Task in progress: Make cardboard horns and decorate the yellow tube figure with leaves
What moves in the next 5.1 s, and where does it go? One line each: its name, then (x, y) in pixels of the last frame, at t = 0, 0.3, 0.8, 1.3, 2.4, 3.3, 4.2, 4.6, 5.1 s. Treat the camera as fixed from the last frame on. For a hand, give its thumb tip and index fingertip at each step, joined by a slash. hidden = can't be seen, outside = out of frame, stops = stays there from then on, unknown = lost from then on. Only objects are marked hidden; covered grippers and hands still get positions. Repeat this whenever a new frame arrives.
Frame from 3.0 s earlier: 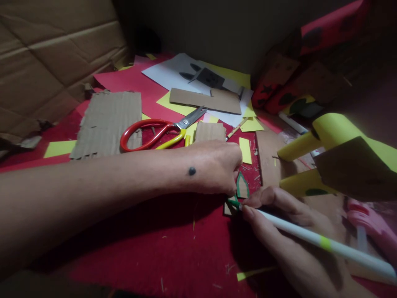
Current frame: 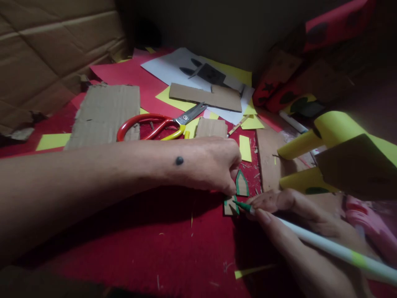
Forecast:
white marker with green tip: (319, 243) (318, 241) (314, 238) (312, 238) (313, 236) (312, 236) (310, 235) (309, 231) (309, 230)
right hand: (256, 211)/(256, 215) (255, 211)/(255, 217) (245, 209)/(247, 218) (245, 213)/(252, 230) (246, 213)/(253, 229) (248, 217)/(257, 233) (247, 214)/(256, 229) (246, 208)/(252, 223) (247, 208)/(254, 223)

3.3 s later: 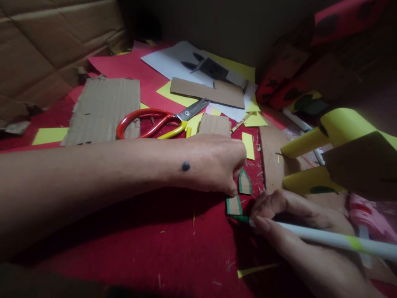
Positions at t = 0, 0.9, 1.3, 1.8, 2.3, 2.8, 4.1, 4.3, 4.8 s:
white marker with green tip: (319, 237) (317, 235) (316, 231) (316, 231) (317, 232) (318, 233) (318, 229) (318, 228) (331, 229)
left hand: (231, 189)/(227, 185) (230, 190)/(226, 185) (230, 190)/(227, 185) (231, 191)/(227, 185) (232, 190)/(227, 186) (231, 190)/(226, 186) (231, 190)/(226, 185) (231, 190)/(226, 185) (237, 171)/(225, 178)
right hand: (251, 216)/(261, 232) (250, 213)/(260, 228) (250, 207)/(256, 222) (251, 206)/(257, 221) (251, 207)/(258, 223) (250, 209)/(259, 227) (252, 208)/(261, 226) (254, 208)/(265, 225) (261, 208)/(275, 222)

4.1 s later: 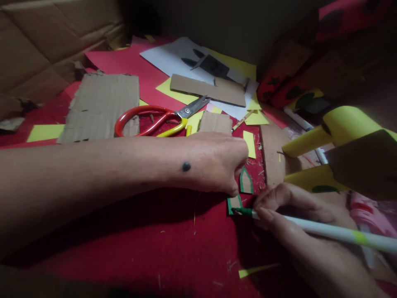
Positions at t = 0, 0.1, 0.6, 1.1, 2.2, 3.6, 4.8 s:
white marker with green tip: (321, 229) (322, 228) (335, 230) (343, 229) (344, 237) (319, 239) (342, 242)
left hand: (232, 189)/(227, 184) (232, 189)/(226, 184) (238, 170)/(226, 177) (227, 185)/(230, 192) (231, 186)/(229, 178) (233, 194)/(228, 187) (230, 194)/(226, 187)
right hand: (253, 208)/(262, 225) (256, 208)/(266, 224) (263, 207)/(277, 222) (266, 204)/(277, 219) (271, 216)/(284, 231) (269, 215)/(281, 233) (270, 221)/(286, 239)

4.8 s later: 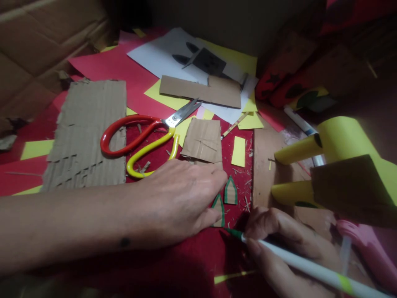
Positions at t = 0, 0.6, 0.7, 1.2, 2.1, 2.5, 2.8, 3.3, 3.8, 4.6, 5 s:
white marker with green tip: (307, 267) (312, 273) (309, 275) (327, 279) (371, 288) (339, 281) (328, 258) (319, 272) (321, 286) (287, 287) outside
left hand: (214, 206)/(210, 201) (222, 175)/(213, 186) (221, 174)/(215, 182) (221, 162)/(233, 160) (224, 183)/(241, 174) (221, 192)/(244, 182) (220, 192)/(238, 195) (227, 213)/(252, 198) (232, 229)/(268, 208) (251, 264)/(272, 227) (255, 260)/(272, 230)
right hand: (247, 236)/(258, 256) (252, 243)/(263, 257) (252, 244)/(264, 259) unknown

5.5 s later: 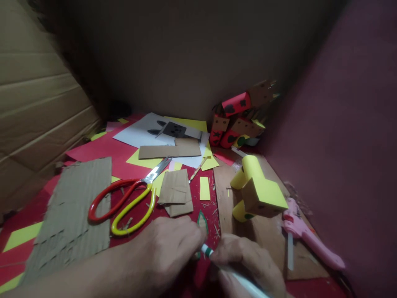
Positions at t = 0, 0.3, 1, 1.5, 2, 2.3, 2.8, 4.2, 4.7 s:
white marker with green tip: (239, 279) (246, 275) (247, 269) (240, 266) (221, 271) (200, 274) (195, 266) stops
green-edged cardboard horn: (193, 250) (193, 250) (193, 250) (191, 249) (183, 223) (178, 207) (182, 204) hidden hidden
left hand: (195, 242)/(191, 269) (187, 213)/(193, 221) (198, 263)/(201, 242) (192, 264)/(193, 243) (183, 230)/(178, 227) (183, 211)/(185, 214) (184, 205)/(186, 203) (263, 216)/(253, 175) (267, 210)/(258, 173)
right hand: (219, 274)/(211, 270) (229, 264)/(220, 262) (224, 248)/(215, 242) (221, 243)/(212, 237) (211, 253)/(199, 243) (202, 255)/(186, 243) (202, 257)/(183, 245) unknown

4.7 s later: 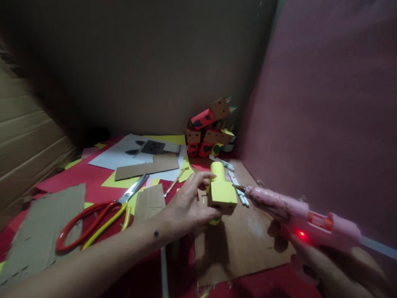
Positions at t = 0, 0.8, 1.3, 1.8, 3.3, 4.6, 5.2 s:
pink hot glue gun: hidden (277, 212) (274, 211) (271, 211) (292, 215) hidden (302, 218)
left hand: (223, 210)/(217, 179) (229, 211)/(215, 192) stops

